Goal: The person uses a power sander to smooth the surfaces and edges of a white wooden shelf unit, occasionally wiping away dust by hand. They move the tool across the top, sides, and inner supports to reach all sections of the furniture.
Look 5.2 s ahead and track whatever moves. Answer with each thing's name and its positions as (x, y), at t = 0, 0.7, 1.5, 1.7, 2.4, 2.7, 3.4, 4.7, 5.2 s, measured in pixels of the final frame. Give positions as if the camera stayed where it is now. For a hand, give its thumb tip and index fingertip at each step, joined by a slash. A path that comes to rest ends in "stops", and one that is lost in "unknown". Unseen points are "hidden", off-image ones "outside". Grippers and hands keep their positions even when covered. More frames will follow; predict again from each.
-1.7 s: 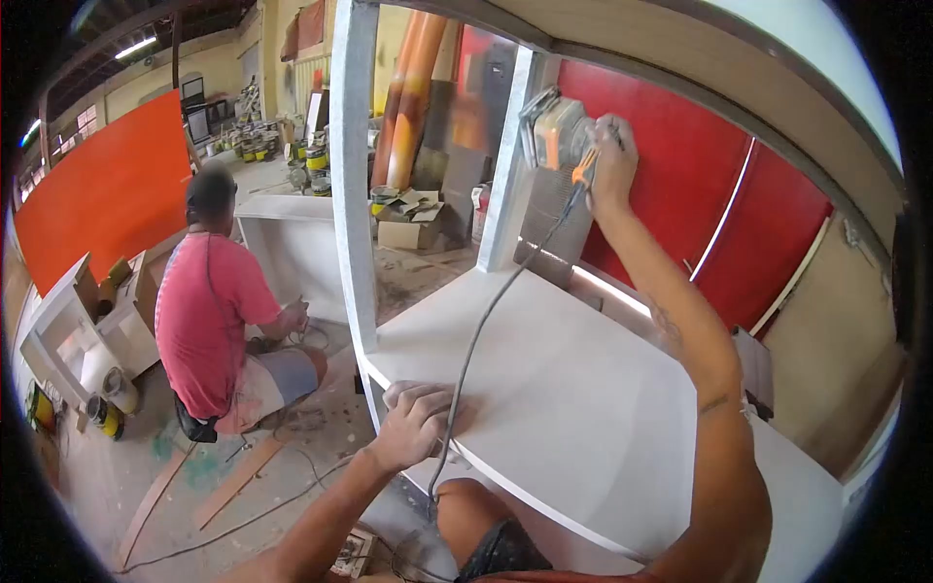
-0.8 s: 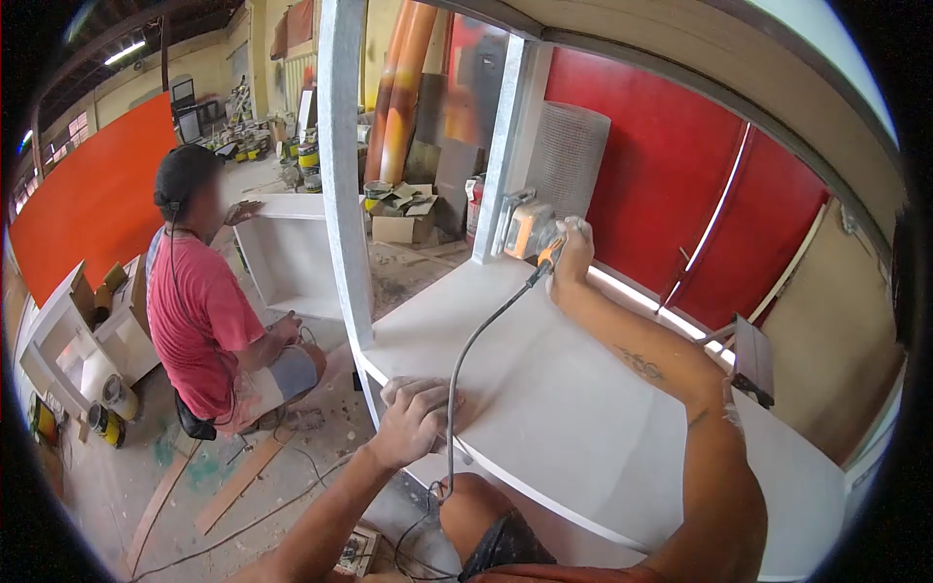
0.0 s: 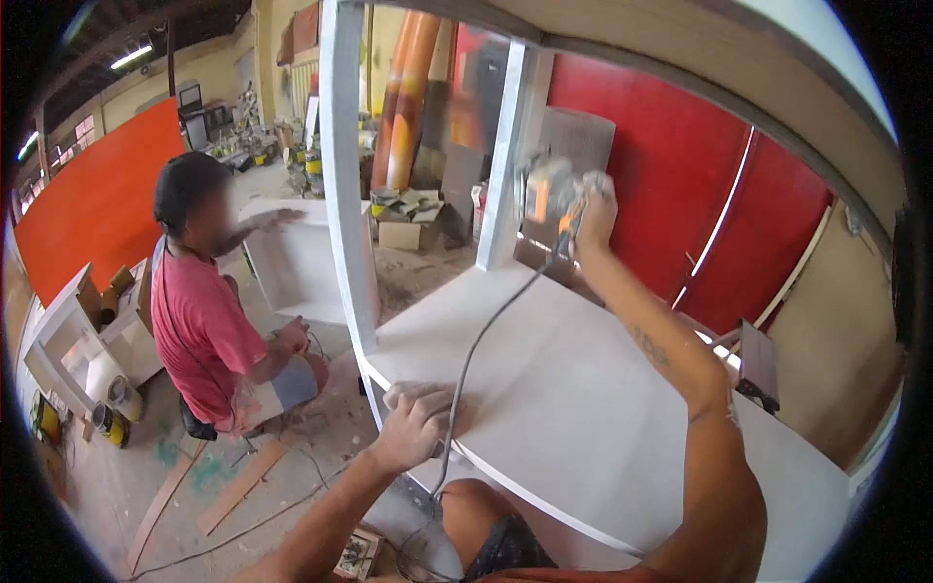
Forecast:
grey and orange corded power sander: (553, 194) (564, 131) (537, 247) (535, 248) (542, 238) (565, 148) (557, 134) (566, 130) (542, 230)
left hand: (448, 423)/(453, 408) (450, 429)/(455, 409) (453, 433)/(453, 409) (454, 432)/(450, 410) (448, 430)/(449, 414) (450, 429)/(452, 411) (450, 426)/(452, 412) (448, 427)/(454, 407) (439, 443)/(445, 407)
right hand: (585, 181)/(581, 180) (600, 121)/(596, 120) (570, 241)/(566, 237) (568, 240)/(564, 236) (575, 228)/(571, 226) (606, 127)/(598, 126) (597, 123)/(589, 123) (612, 111)/(602, 111) (566, 217)/(566, 214)

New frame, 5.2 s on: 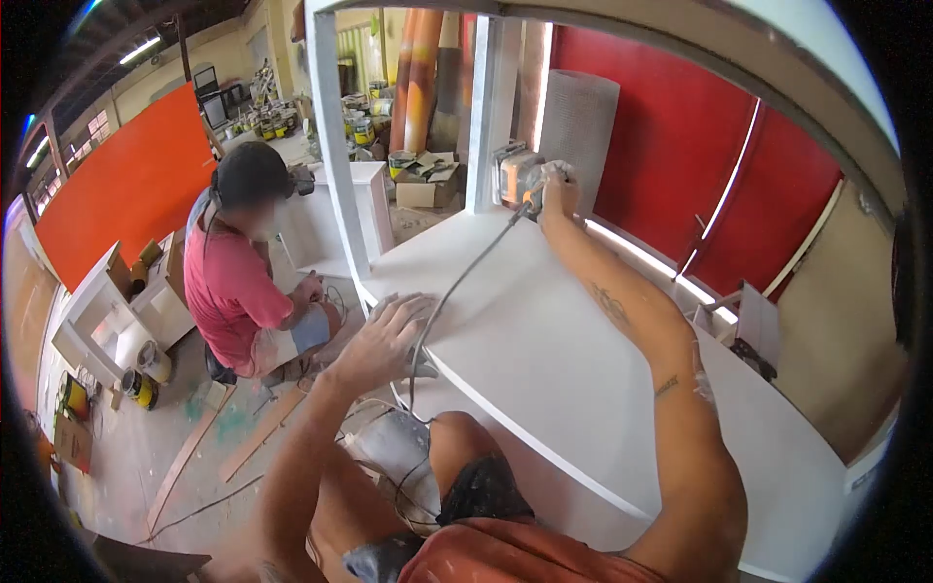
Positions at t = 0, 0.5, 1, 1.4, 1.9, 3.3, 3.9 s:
grey and orange corded power sander: (523, 176) (588, 218) (687, 343) (678, 312) (539, 176) (508, 90) (514, 57)
left hand: (417, 355)/(421, 320) (476, 197)/(479, 184) (505, 128)/(509, 96) (529, 216)/(525, 212) (528, 229)/(527, 178) (506, 97)/(482, 69) (513, 57)/(488, 28)
right hand: (545, 164)/(547, 162) (620, 198)/(624, 194) (722, 357)/(740, 348) (699, 340)/(726, 328) (522, 232)/(475, 186) (716, 408)/(718, 395) (718, 409)/(720, 399)

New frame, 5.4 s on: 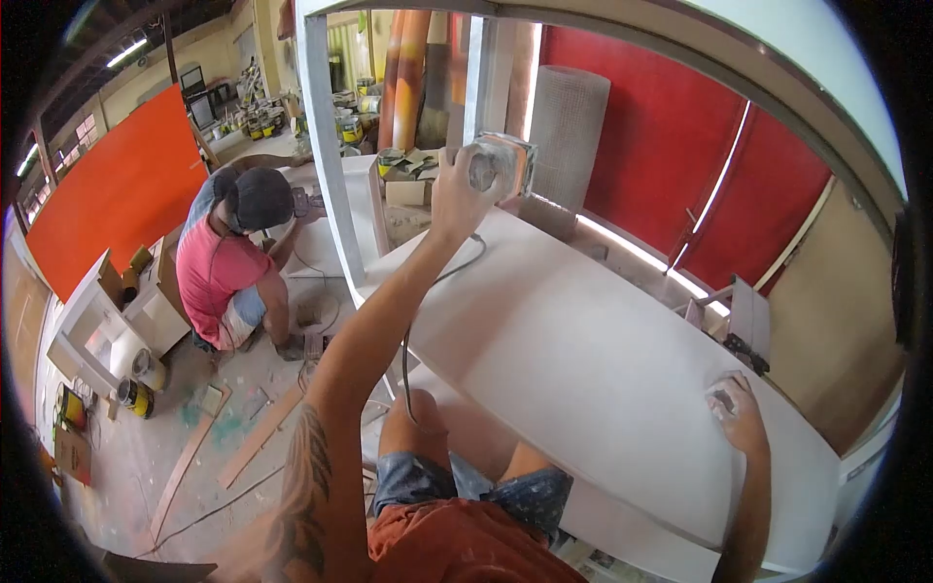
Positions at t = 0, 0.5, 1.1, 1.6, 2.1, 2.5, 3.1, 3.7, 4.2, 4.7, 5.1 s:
grey and orange corded power sander: (499, 166) (499, 165) (508, 109) (515, 91) (503, 158) (526, 176) (493, 163) (489, 167) (469, 190) (477, 210) (477, 200)
left hand: (497, 178)/(476, 149) (506, 177)/(483, 145) (518, 113)/(489, 89) (522, 89)/(494, 66) (507, 159)/(478, 139) (492, 175)/(522, 166) (463, 170)/(505, 164) (463, 178)/(489, 180) (437, 197)/(468, 179) (450, 209)/(465, 194) (441, 194)/(460, 183)
right hand: (716, 405)/(717, 394) (715, 405)/(717, 394) (715, 406)/(716, 393) (716, 406)/(716, 393) (715, 404)/(716, 394) (672, 383)/(665, 363) (492, 146)/(502, 143) (468, 138)/(490, 137) (451, 173)/(456, 168) (442, 193)/(462, 188) (447, 189)/(450, 170)

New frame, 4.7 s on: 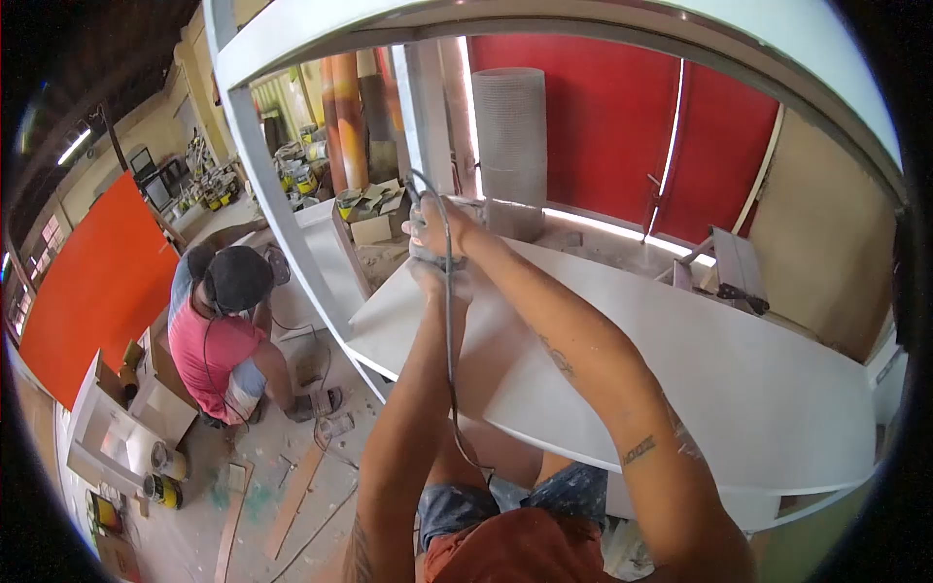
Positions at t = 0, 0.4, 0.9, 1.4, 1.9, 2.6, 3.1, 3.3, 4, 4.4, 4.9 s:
grey and orange corded power sander: (442, 236) (439, 226) (431, 200) (440, 231) (544, 203) (582, 238) (620, 298) (678, 304) (733, 329) (756, 379) (852, 438)
left hand: (416, 242)/(427, 223) (403, 230)/(419, 214) (406, 203)/(426, 187) (411, 241)/(433, 222) (510, 192)/(537, 183) (567, 255)/(560, 236) (510, 242)/(496, 224) (569, 262)/(578, 254) (559, 257)/(557, 243) (542, 249)/(541, 241) (557, 278)/(577, 259)
right hand: (404, 229)/(421, 219) (408, 222)/(407, 203) (387, 179)/(408, 178) (404, 226)/(423, 205) (563, 234)/(554, 197) (592, 281)/(587, 208) (631, 291)/(636, 246) (686, 296)/(690, 245) (729, 299)/(725, 285) (748, 371)/(771, 323) (851, 431)/(870, 399)

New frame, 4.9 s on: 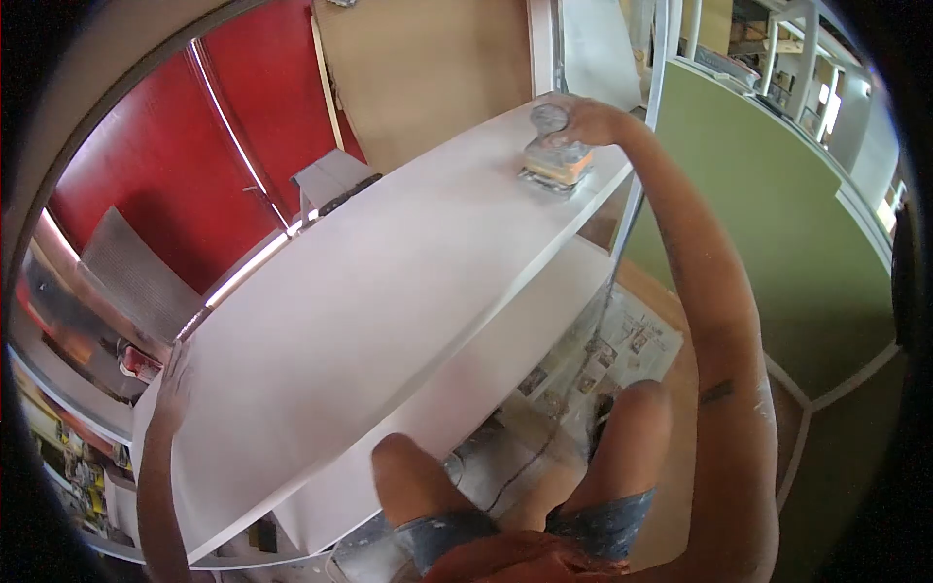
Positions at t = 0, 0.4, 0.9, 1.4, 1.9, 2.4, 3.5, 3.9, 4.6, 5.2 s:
grey and orange corded power sander: (555, 152) (574, 106) (476, 111) (512, 124) (583, 97) (537, 26) outside outside (522, 17) outside
left hand: (186, 376)/(184, 347) (367, 346)/(363, 294) (542, 270)/(532, 219) (522, 277)/(481, 232) (529, 275)/(496, 233) (527, 275)/(492, 234) (532, 284)/(489, 236) (527, 286)/(488, 242) stops
right hand: (541, 151)/(535, 110) (565, 103)/(560, 81) (467, 103)/(457, 88) (512, 120)/(482, 95) (579, 96)/(558, 69) (528, 34)/(514, 36) outside outside (512, 29)/(500, 26) outside

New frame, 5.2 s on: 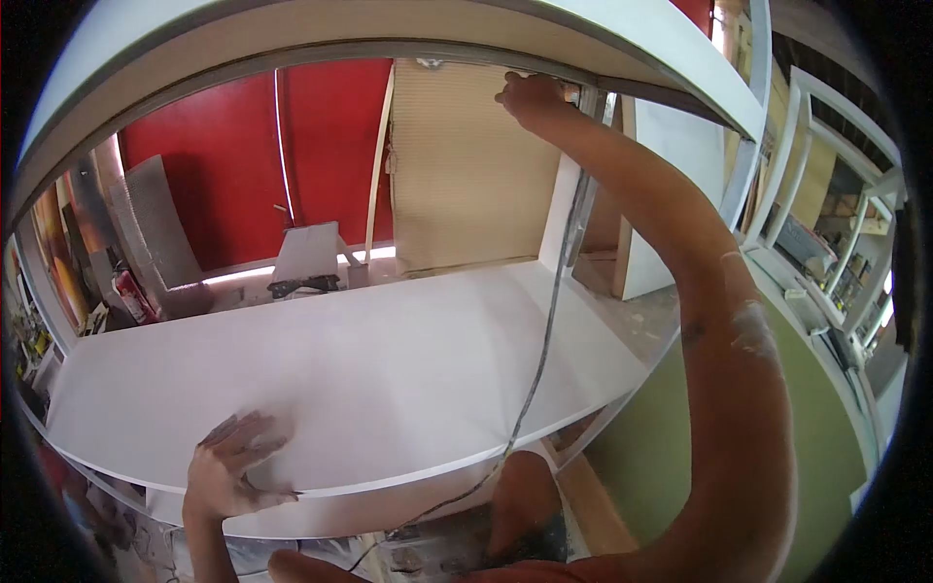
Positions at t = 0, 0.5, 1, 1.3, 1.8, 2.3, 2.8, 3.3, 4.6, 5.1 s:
grey and orange corded power sander: (551, 93) (548, 88) (542, 147) (536, 215) (550, 117) (554, 181) (540, 200) (534, 240) (541, 238) (558, 168)
right hand: (516, 101)/(505, 96) (526, 101)/(510, 93) (514, 164)/(501, 152) (509, 234)/(496, 219) (523, 131)/(511, 112) (530, 202)/(524, 190) (514, 218)/(497, 201) (514, 264)/(493, 246) (520, 258)/(508, 242) (521, 192)/(520, 183)

